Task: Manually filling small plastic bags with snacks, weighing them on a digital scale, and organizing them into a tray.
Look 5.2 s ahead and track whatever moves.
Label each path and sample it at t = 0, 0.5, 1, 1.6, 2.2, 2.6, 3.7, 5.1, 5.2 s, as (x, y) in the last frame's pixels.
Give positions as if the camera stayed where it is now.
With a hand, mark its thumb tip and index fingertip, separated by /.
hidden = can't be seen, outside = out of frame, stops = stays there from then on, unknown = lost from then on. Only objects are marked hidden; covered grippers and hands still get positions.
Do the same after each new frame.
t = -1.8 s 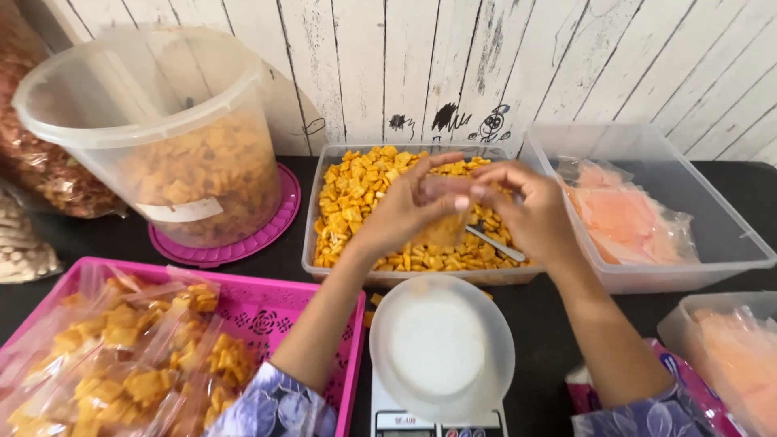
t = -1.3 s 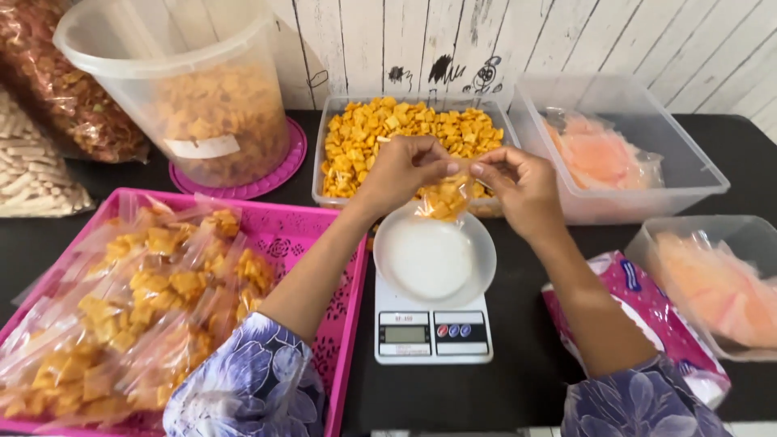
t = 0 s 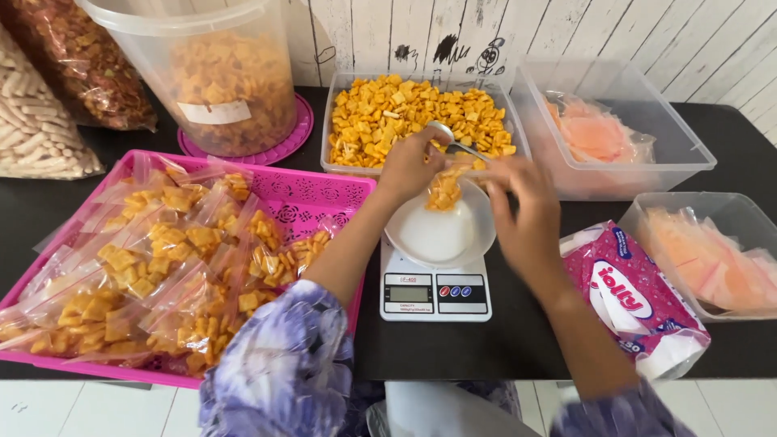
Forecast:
small clear zip bag of yellow crackers: (447, 187) (449, 155) (437, 166) (436, 171) (433, 174) (432, 174) stops
left hand: (449, 161)/(450, 142) (452, 130)/(454, 110) (442, 145)/(442, 126) (443, 150)/(442, 129) (444, 151)/(441, 133) (442, 156)/(445, 129) (443, 160)/(444, 135) (415, 147)/(414, 129) (414, 146)/(413, 128)
right hand: (492, 180)/(485, 172) (472, 293)/(445, 289) (469, 294)/(446, 291) (475, 299)/(446, 288) (476, 292)/(448, 286) (465, 292)/(448, 293) (516, 257)/(508, 250) (465, 158)/(457, 144) (464, 158)/(457, 144)

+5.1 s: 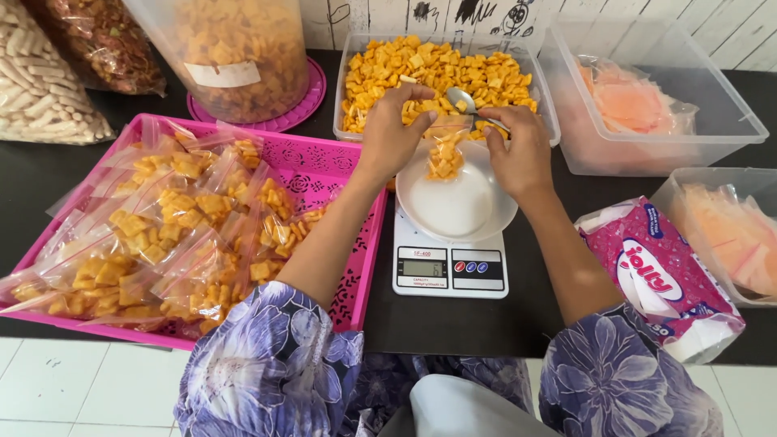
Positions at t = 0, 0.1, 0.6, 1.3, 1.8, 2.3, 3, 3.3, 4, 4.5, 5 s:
small clear zip bag of yellow crackers: (447, 148) (446, 149) (446, 153) (449, 155) (310, 237) (256, 311) (275, 318) hidden hidden hidden hidden
left hand: (434, 115)/(434, 95) (434, 114)/(434, 95) (446, 128)/(438, 108) (460, 123)/(459, 116) (295, 226)/(297, 206) (225, 320)/(230, 286) (447, 76)/(447, 38) (556, 24)/(565, 10) (632, 108)/(634, 97) (607, 134)/(613, 118) (606, 128)/(615, 123)
right hand: (488, 129)/(481, 113) (488, 128)/(480, 112) (480, 127)/(472, 107) (471, 124)/(475, 118) (320, 207)/(312, 200) (253, 283)/(242, 275) (391, 155)/(389, 165) (549, 59)/(538, 54) (672, 99)/(666, 91) (655, 132)/(649, 118) (655, 133)/(650, 120)

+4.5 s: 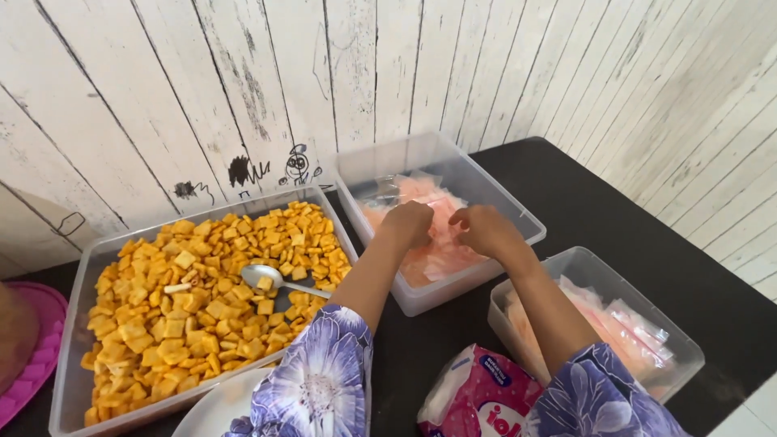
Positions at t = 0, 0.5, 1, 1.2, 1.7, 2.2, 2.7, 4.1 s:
small clear zip bag: hidden hidden (430, 178) (417, 178) (426, 194) (362, 162) (238, 228) (228, 260)
left hand: (428, 243)/(427, 224) (425, 234)/(431, 226) (417, 168)/(414, 168) (407, 173)/(404, 173) (434, 185)/(433, 187) (357, 134)/(357, 138) (176, 220)/(182, 220) (230, 300)/(233, 276)
right hand: (461, 240)/(451, 226) (462, 241)/(453, 226) (453, 217)/(463, 206) (490, 160)/(476, 157) (443, 235)/(441, 227) (417, 198)/(412, 178) (288, 241)/(284, 236) (251, 272)/(258, 278)

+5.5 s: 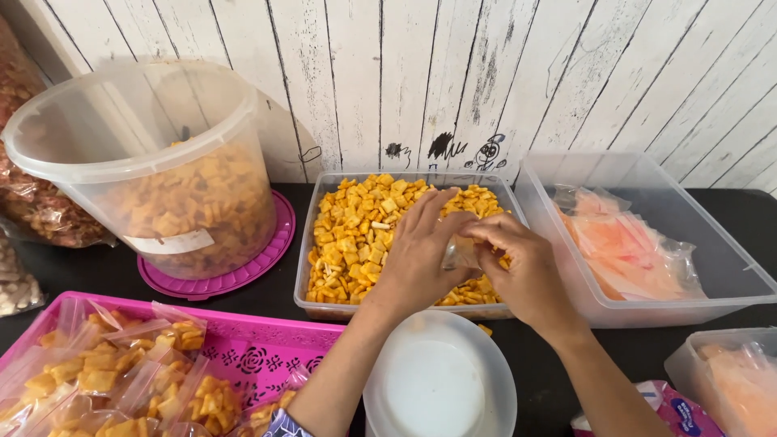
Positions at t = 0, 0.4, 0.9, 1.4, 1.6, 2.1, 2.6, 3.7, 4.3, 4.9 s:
small clear zip bag: (461, 249) (463, 247) (464, 246) (427, 215) (413, 207) (411, 206) (410, 205) (396, 202) (431, 228) (428, 239)
metal spoon: (480, 265) (480, 265) (480, 265) (480, 265) (462, 255) (465, 257) (467, 249) (479, 235) (505, 213) (459, 234)
left hand: (475, 273)/(474, 221) (479, 267)/(472, 224) (473, 270)/(475, 220) (456, 230)/(435, 192) (441, 212)/(414, 179) (440, 213)/(413, 179) (439, 212)/(412, 180) (413, 210)/(395, 181) (442, 250)/(431, 207) (452, 264)/(437, 204)
right hand: (474, 247)/(456, 232) (474, 245)/(467, 228) (470, 253)/(468, 232) (480, 252)/(489, 247) (488, 272)/(480, 268) (504, 285)/(491, 266) (501, 267)/(491, 252) (512, 222)/(505, 212) (548, 198)/(548, 186) (476, 237)/(474, 220)

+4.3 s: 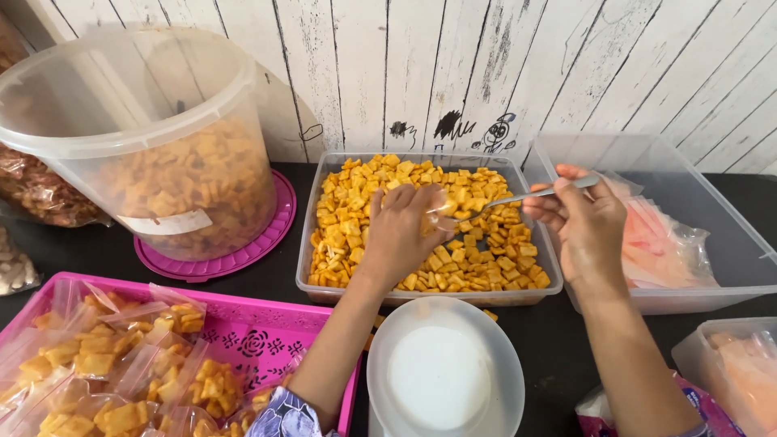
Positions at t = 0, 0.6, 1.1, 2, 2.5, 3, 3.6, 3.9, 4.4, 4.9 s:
small clear zip bag: (437, 212) (434, 224) (413, 202) (414, 206) (437, 225) (441, 232) (408, 202) (408, 200) (418, 213) (433, 228)
metal spoon: (516, 198) (471, 220) (525, 217) (507, 219) (512, 204) (482, 226) (503, 224) (492, 231) (532, 198) (473, 223)
left hand: (449, 236)/(438, 190) (459, 250)/(444, 187) (442, 205)/(417, 185) (417, 219)/(415, 190) (448, 242)/(446, 205) (458, 256)/(456, 192) (431, 202)/(418, 164) (429, 206)/(417, 169) (426, 218)/(426, 180) (453, 245)/(451, 194)
right hand: (562, 182)/(563, 170) (489, 224)/(486, 205) (546, 188)/(540, 176) (545, 202)/(553, 190) (553, 181)/(561, 171) (489, 228)/(500, 193) (529, 198)/(528, 188) (519, 209)/(522, 198) (576, 176)/(590, 165) (497, 231)/(505, 218)

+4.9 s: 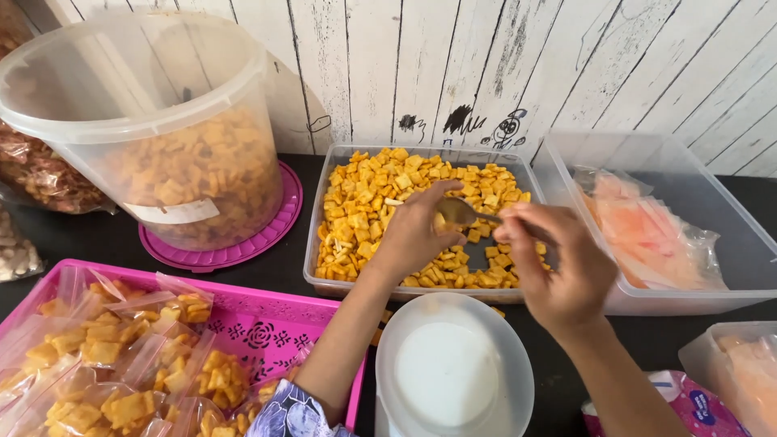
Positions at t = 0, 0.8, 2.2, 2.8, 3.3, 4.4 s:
small clear zip bag: (442, 222) (440, 213) (416, 195) (433, 217) (437, 216) (472, 316)
metal spoon: (488, 217) (547, 196) (496, 228) (509, 199) (493, 228) (523, 326)
left hand: (461, 240)/(461, 188) (468, 226)/(457, 166) (439, 206)/(423, 149) (455, 233)/(443, 160) (455, 206)/(443, 157) (477, 294)/(481, 251)
right hand: (512, 226)/(521, 213) (599, 189)/(617, 178) (536, 209)/(539, 198) (555, 188)/(562, 184) (518, 226)/(521, 219) (503, 288)/(505, 278)

